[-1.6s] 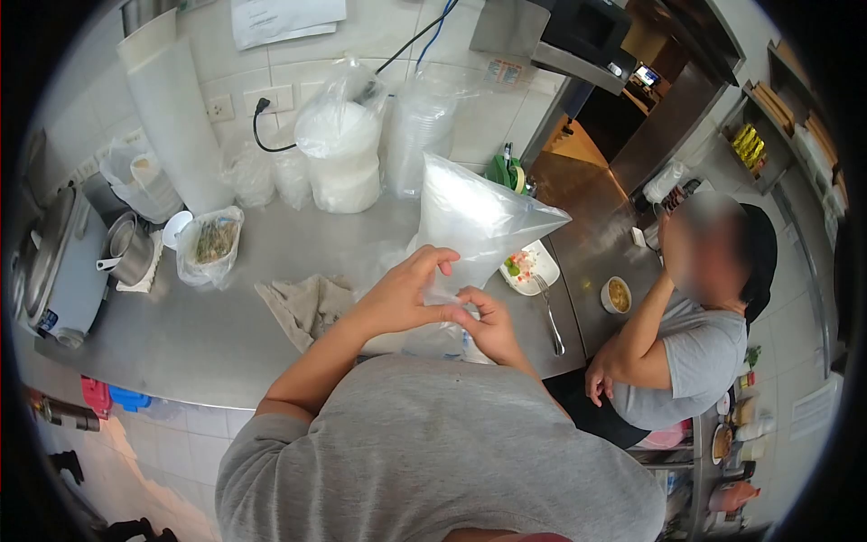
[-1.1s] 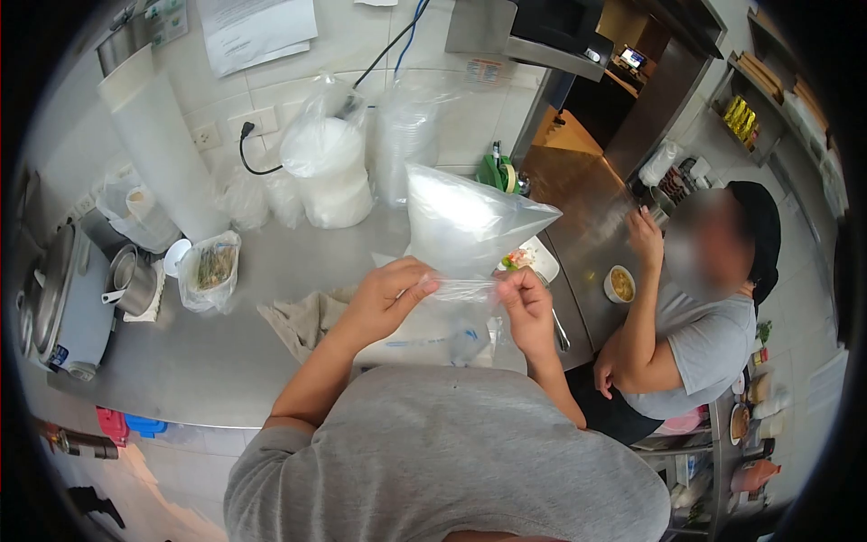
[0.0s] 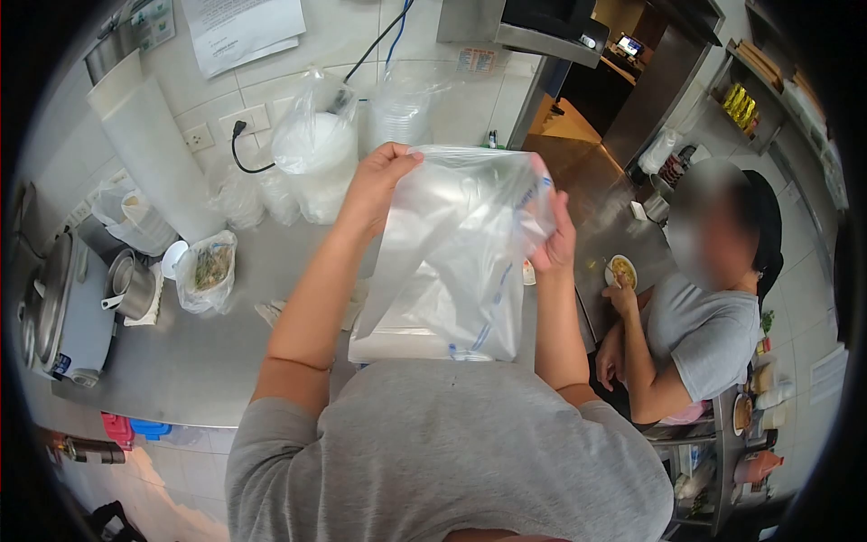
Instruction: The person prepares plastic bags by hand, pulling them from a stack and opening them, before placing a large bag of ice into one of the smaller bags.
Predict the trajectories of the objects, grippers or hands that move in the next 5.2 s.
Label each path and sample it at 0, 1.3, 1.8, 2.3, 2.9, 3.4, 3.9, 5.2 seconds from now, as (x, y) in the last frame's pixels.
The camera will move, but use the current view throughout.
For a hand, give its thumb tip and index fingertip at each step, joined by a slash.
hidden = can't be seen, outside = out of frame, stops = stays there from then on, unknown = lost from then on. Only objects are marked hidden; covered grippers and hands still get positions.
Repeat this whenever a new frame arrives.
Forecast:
beige cleaning cloth: (271, 313) (271, 313) (271, 313) (271, 313) (271, 313) (271, 313) (324, 303) (304, 332)
clear plastic bag with blue print: (458, 244) (460, 229) (457, 228) stops
left hand: (416, 151)/(414, 159) (407, 267)/(414, 273) (405, 259)/(400, 254) (409, 229)/(413, 239) (410, 226)/(409, 225) (401, 230)/(400, 236) (320, 323)/(307, 309) (402, 333)/(397, 313)
right hand: (562, 186)/(528, 166) (477, 276)/(469, 273) (473, 258)/(472, 252) (473, 221)/(466, 221) (463, 201)/(456, 201) (463, 218)/(457, 215) (458, 298)/(464, 299) (448, 325)/(452, 321)

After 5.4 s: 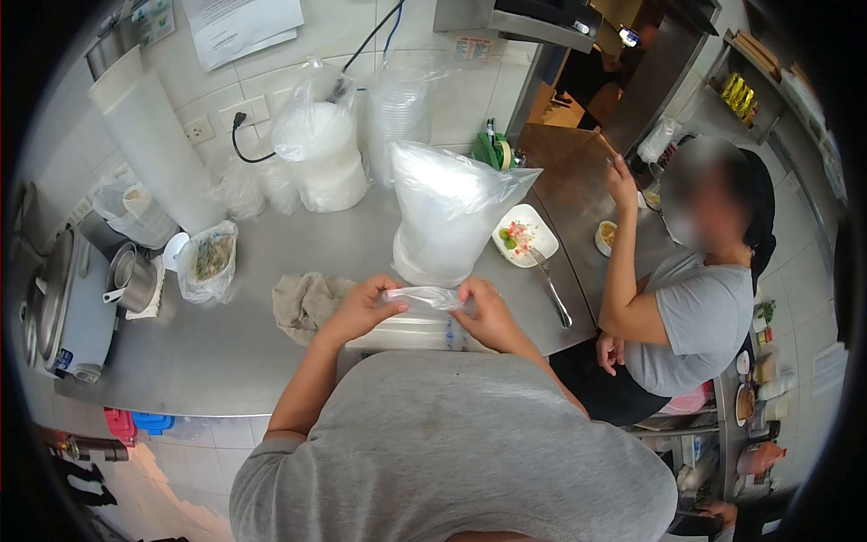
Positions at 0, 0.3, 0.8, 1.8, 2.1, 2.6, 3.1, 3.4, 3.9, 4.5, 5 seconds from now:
clear plastic bag with blue print: (425, 299) (428, 317) (426, 317) (444, 297) (437, 287) (468, 255) (445, 194) (429, 195) (446, 204) (451, 193) (451, 193)
clear plastic bag with blue print: hidden hidden hidden hidden hidden hidden hidden hidden (417, 306) (425, 300) (432, 284)
left hand: (405, 308)/(396, 298) (384, 315)/(380, 299) (377, 309)/(376, 294) (375, 288)/(370, 291) (337, 250)/(340, 274) (403, 240)/(405, 239) (398, 174)/(406, 167) (409, 206)/(413, 200) (399, 231)/(401, 239) (388, 243)/(385, 255) (434, 267)/(421, 237)
right hand: (455, 314)/(461, 298) (469, 329)/(471, 315) (476, 312)/(483, 307) (536, 270)/(533, 269) (567, 287)/(546, 290) (613, 231)/(555, 196) (506, 181)/(486, 180) (497, 192)/(486, 192) (479, 243)/(472, 241) (474, 269)/(479, 266) (446, 283)/(456, 280)

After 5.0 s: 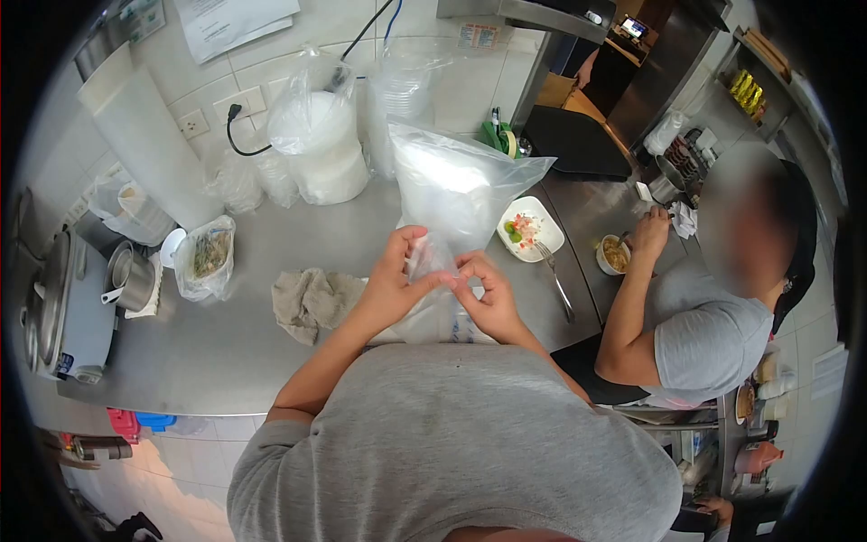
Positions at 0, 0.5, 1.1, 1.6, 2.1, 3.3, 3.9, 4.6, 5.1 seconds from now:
clear plastic bag with blue print: (436, 285) (441, 305) (456, 291) (459, 305) (474, 319) (480, 232) (447, 167) (462, 212) (455, 197)
left hand: (439, 267)/(426, 236) (434, 272)/(434, 251) (403, 268)/(406, 262) (395, 265)/(394, 262) (436, 304)/(443, 307) (395, 126)/(403, 133) (410, 199)/(416, 196) (402, 247)/(409, 251) (405, 219)/(410, 226)
right hand: (452, 284)/(461, 281) (453, 294)/(455, 287) (500, 278)/(504, 269) (515, 275)/(528, 278) (514, 265)/(513, 271) (567, 183)/(531, 163) (492, 174)/(480, 172) (479, 253)/(479, 247) (470, 200)/(463, 199)

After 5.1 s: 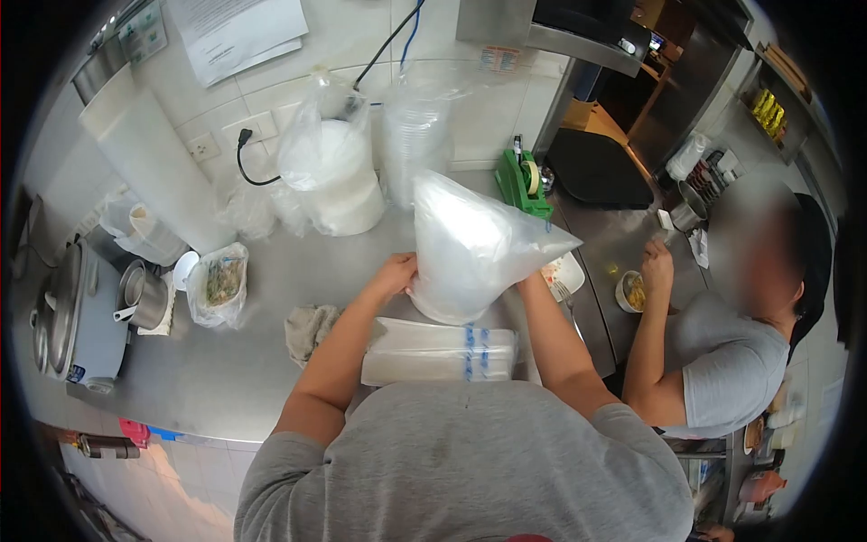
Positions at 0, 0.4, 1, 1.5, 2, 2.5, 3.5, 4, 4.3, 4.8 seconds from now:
beige cleaning cloth: (308, 332) (308, 332) (327, 342) (380, 426) (334, 379) (296, 364) stops
clear plastic bag with blue print: hidden hidden (428, 380) (428, 380) (428, 380) (429, 357) (428, 375) (429, 389) (433, 388) (441, 386)
left hand: (422, 260)/(427, 265) (425, 246)/(430, 260) (341, 325)/(327, 316) (388, 382)/(379, 374) (329, 344)/(321, 330) (393, 337)/(389, 323) (374, 325)/(380, 329) (382, 347)/(384, 350) (390, 356)/(390, 347) (382, 347)/(386, 347)
right hand: (489, 239)/(482, 237) (483, 217)/(474, 216) (487, 316)/(486, 315) (389, 387)/(397, 377) (438, 348)/(441, 348) (467, 347)/(479, 332) (484, 347)/(493, 333) (490, 349)/(496, 342) (499, 350)/(507, 345) (508, 334)/(518, 340)

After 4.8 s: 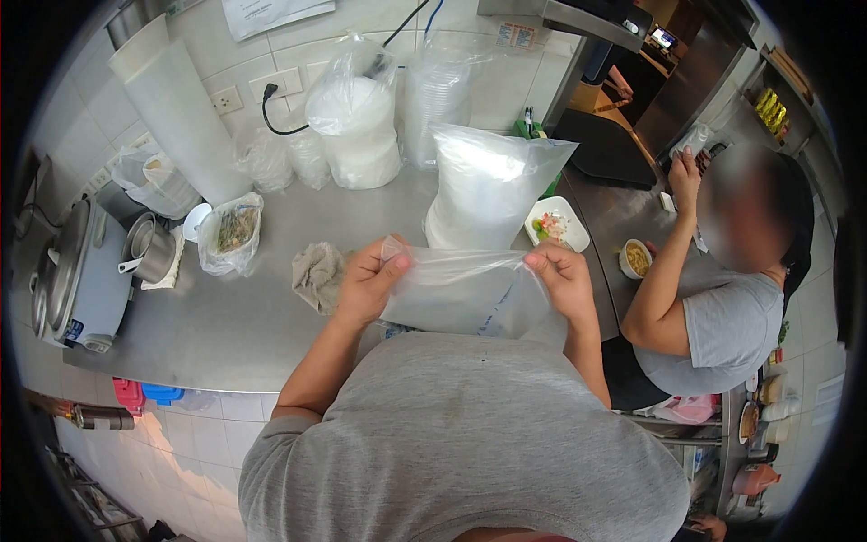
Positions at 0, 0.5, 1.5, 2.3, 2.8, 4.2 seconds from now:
large white bagged bundle: (481, 192) (481, 192) (481, 192) (481, 192) (488, 202) (497, 198)
clear plastic bag with blue print: (467, 290) (478, 288) (495, 172) (489, 190) (495, 199) (503, 185)
left hand: (407, 261)/(411, 263) (413, 290)/(422, 305) (438, 154)/(441, 161) (431, 204)/(431, 215) (431, 232)/(437, 244) (451, 241)/(451, 239)
right hand: (524, 263)/(533, 270) (542, 240)/(542, 247) (553, 151)/(539, 145) (512, 190)/(501, 191) (505, 255)/(493, 252) (506, 279)/(512, 278)

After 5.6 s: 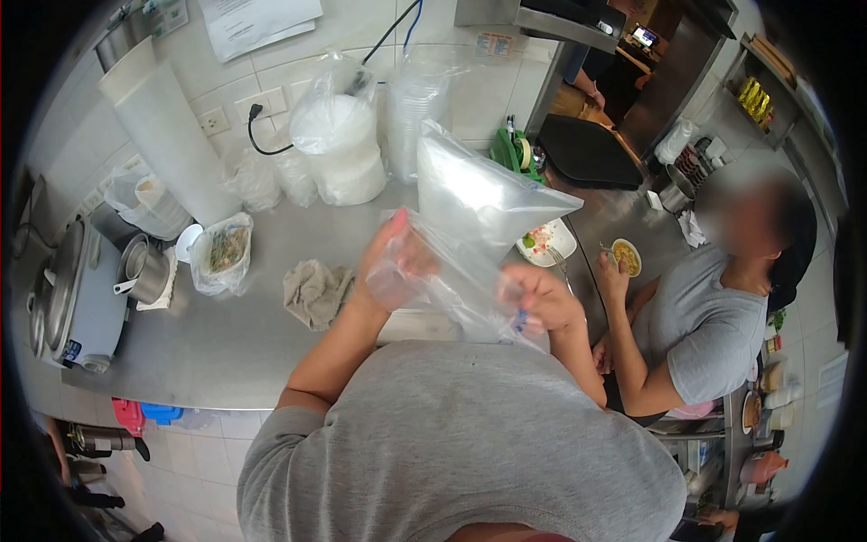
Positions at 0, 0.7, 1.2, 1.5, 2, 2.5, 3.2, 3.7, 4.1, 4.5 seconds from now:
clear plastic bag with blue print: (450, 282) (493, 294) (471, 227) (462, 225) (473, 198) (477, 195) (478, 210) (472, 214) stops
left hand: (403, 223)/(408, 240) (428, 268)/(438, 266) (433, 134)/(433, 135) (434, 140)/(439, 142) (429, 196)/(436, 193) (416, 224)/(426, 219) (420, 208)/(430, 211) (422, 223)/(429, 226) (418, 252)/(423, 255) (427, 220)/(429, 215)
right hand: (525, 301)/(509, 299) (591, 253)/(571, 280) (520, 190)/(515, 191) (515, 186)/(511, 184) (513, 199)/(502, 198) (528, 225)/(528, 216) (514, 208)/(501, 204) (496, 221)/(485, 222) (492, 269)/(482, 266) (506, 197)/(495, 198)

